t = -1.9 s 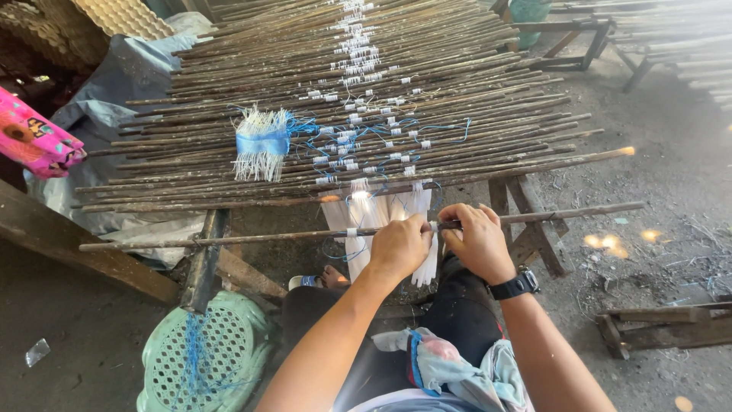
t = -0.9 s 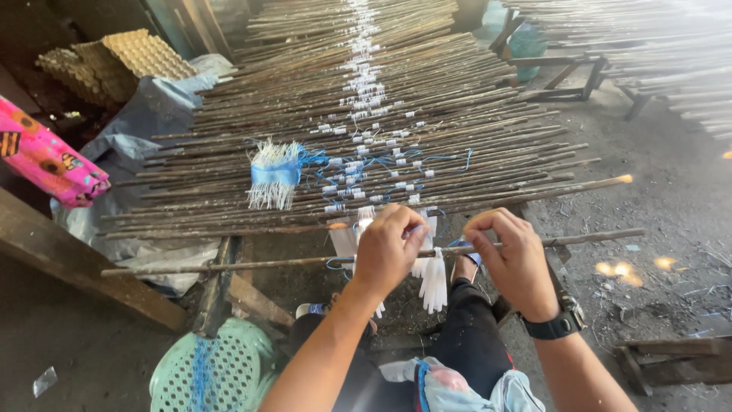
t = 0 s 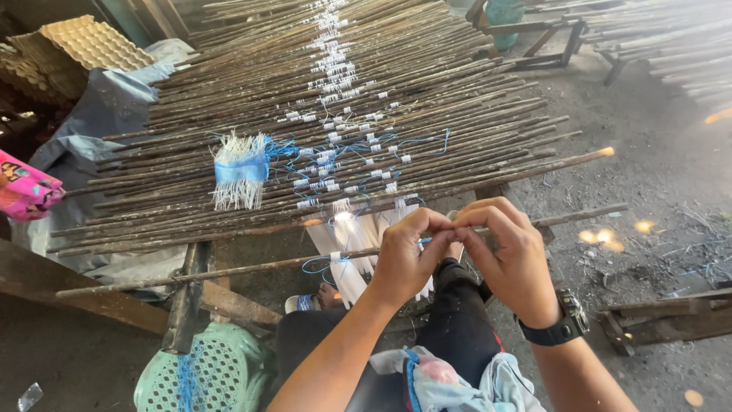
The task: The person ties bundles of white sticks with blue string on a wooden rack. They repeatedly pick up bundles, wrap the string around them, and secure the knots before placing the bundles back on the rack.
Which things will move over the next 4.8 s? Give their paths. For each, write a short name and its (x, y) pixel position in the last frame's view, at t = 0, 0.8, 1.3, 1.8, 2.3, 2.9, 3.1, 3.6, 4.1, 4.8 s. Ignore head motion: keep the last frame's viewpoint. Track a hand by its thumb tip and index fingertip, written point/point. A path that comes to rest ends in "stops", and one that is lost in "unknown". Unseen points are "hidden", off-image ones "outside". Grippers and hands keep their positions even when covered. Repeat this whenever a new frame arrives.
blue string: (432, 238) (431, 263) (445, 255) (443, 259) (433, 246) (431, 249) (432, 257) (432, 265) (430, 263) (421, 241)
left hand: (460, 231)/(455, 230) (429, 291)/(430, 292) (446, 253)/(441, 254) (439, 249)/(439, 255) (425, 242)/(431, 253) (427, 249)/(430, 256) (426, 259)/(427, 255) (428, 276)/(423, 262) (422, 266)/(422, 268) (362, 241)/(355, 234)
right hand: (458, 228)/(459, 224) (434, 275)/(433, 284) (448, 267)/(448, 274) (451, 260)/(450, 269) (433, 250)/(437, 243) (435, 254)/(436, 256) (437, 253)/(437, 256) (447, 262)/(445, 265) (441, 262)/(437, 255) (423, 239)/(423, 238)

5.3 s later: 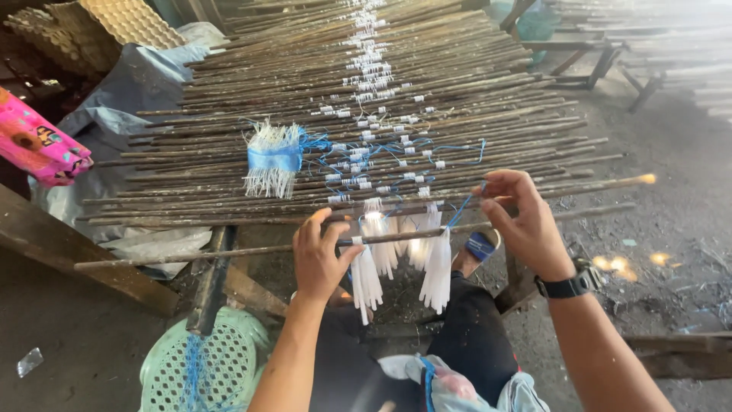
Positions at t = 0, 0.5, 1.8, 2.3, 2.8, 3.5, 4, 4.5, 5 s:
long wooden rod: (364, 240) (364, 221) (389, 220) (385, 221) (385, 221) (387, 217) (387, 216) (371, 219) (375, 219)
bundle of white sticks: (437, 272) (427, 240) stops
bundle of white sticks: (365, 282) (370, 249) (370, 245) (369, 249) (370, 249) (364, 254) stops
blue string: (462, 207) (443, 210) hidden hidden hidden hidden hidden hidden hidden
left hand: (362, 246)/(344, 228) (363, 222)/(343, 197) (364, 211)/(346, 191) (362, 213)/(345, 192) (363, 211)/(345, 192) (360, 219)/(343, 197) (364, 224)/(342, 199) (370, 224)/(347, 200) (363, 222)/(347, 200)
right hand: (484, 205)/(489, 177) (465, 183)/(479, 158) (461, 181)/(473, 162) (461, 182)/(472, 164) (462, 181)/(471, 164) (285, 343)/(270, 335) (344, 315)/(334, 298) (382, 287)/(381, 283) (296, 381)/(287, 380)

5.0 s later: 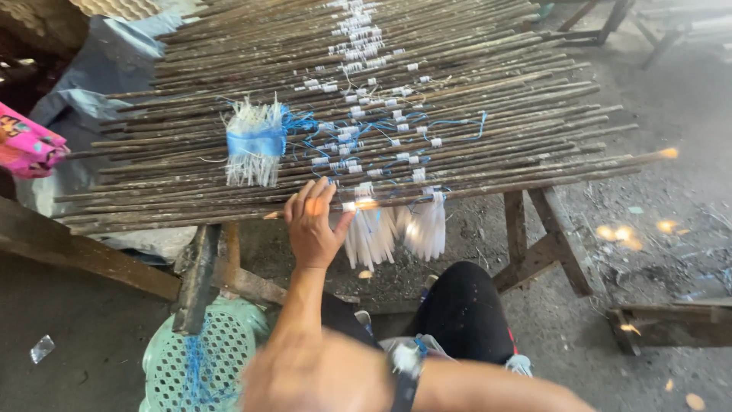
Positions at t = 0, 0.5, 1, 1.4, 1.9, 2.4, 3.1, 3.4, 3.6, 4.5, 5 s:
frayed blue woven sack piece: (256, 142) (256, 142) (261, 135) (271, 135) (132, 115) (132, 88) (64, 134) (175, 153) (190, 159) (209, 153) (209, 153)
left hand: (352, 210)/(333, 186) (354, 211)/(330, 185) (289, 148)/(261, 125) (243, 144)/(248, 153) (46, 80)/(61, 87) (136, 72)/(140, 83) (22, 116)/(35, 121) (208, 137)/(209, 150) (236, 146)/(229, 157) (344, 72)/(335, 75) (340, 73)/(340, 77)
right hand: (283, 388)/(273, 386) (356, 266)/(341, 238) (428, 154)/(435, 126) (427, 153)/(434, 125) (429, 157)/(436, 126) (427, 155)/(435, 126) (428, 158)/(436, 128) (428, 157)/(436, 127) (426, 155)/(434, 126) (428, 162)/(438, 124) (428, 162)/(438, 123)

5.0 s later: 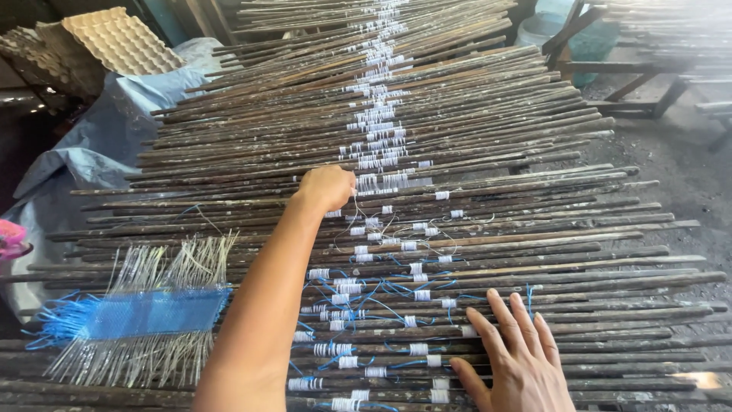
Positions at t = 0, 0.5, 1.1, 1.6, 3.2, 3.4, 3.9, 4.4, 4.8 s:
long wooden rod: (372, 183) (369, 185) (356, 166) (369, 187) hidden outside outside outside outside
row of hanging white sticks: (381, 183) (380, 187) (378, 178) (378, 186) hidden outside outside outside outside
left hand: (348, 193)/(348, 194) (358, 182)/(340, 192) (356, 157)/(343, 170) (347, 186)/(332, 184) unknown
right hand: (454, 364)/(472, 312) (455, 364)/(472, 310) (456, 362)/(472, 308) (457, 362)/(473, 308) (532, 366)/(530, 323) outside/(612, 406) outside outside outside

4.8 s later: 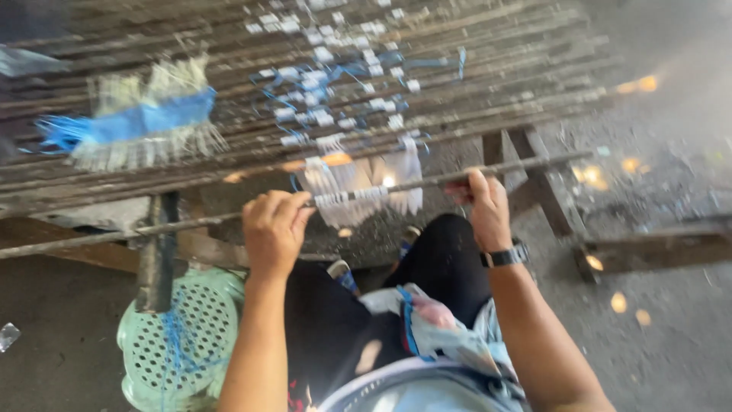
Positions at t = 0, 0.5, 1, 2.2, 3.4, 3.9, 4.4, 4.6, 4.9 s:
long wooden rod: (320, 200) (339, 210) (331, 211) stops
row of hanging white sticks: (352, 206) (376, 230) (366, 226) (366, 237) (366, 244) (369, 242) (377, 238) stops
left hand: (315, 211)/(309, 201) (330, 216)/(321, 205) (334, 219)/(320, 205) (350, 225)/(342, 227) (348, 230)/(344, 230) (358, 234)/(347, 231) (309, 231)/(310, 233) (326, 254)/(315, 250) (329, 256)/(327, 253)
right hand: (471, 178)/(452, 185) (394, 269)/(403, 254) (388, 252)/(398, 240) (350, 225)/(351, 212) (366, 229)/(367, 228) (364, 230)/(363, 220) (362, 229)/(361, 218) (364, 225)/(394, 232) (367, 223)/(379, 231)

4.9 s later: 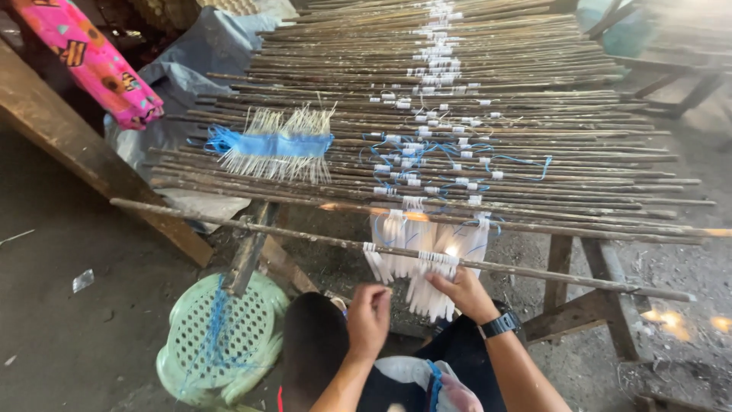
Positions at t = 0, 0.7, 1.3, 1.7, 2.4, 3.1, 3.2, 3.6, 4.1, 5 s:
row of hanging white sticks: (428, 287) (432, 295) (433, 294) (440, 294) (438, 294) (446, 299) stops
left hand: (385, 292)/(383, 289) (418, 276)/(413, 277) (429, 271)/(419, 270) (386, 273)/(384, 268) (423, 288)/(418, 276) (439, 275)/(435, 272) (441, 277)/(438, 273) (447, 278)/(439, 278) (440, 275)/(432, 281) (448, 281)/(440, 274)
right hand: (427, 274)/(435, 286) (423, 276)/(428, 279) (423, 276)/(431, 275) (435, 278)/(428, 273) (433, 281)/(432, 275) (449, 284)/(450, 278) stops

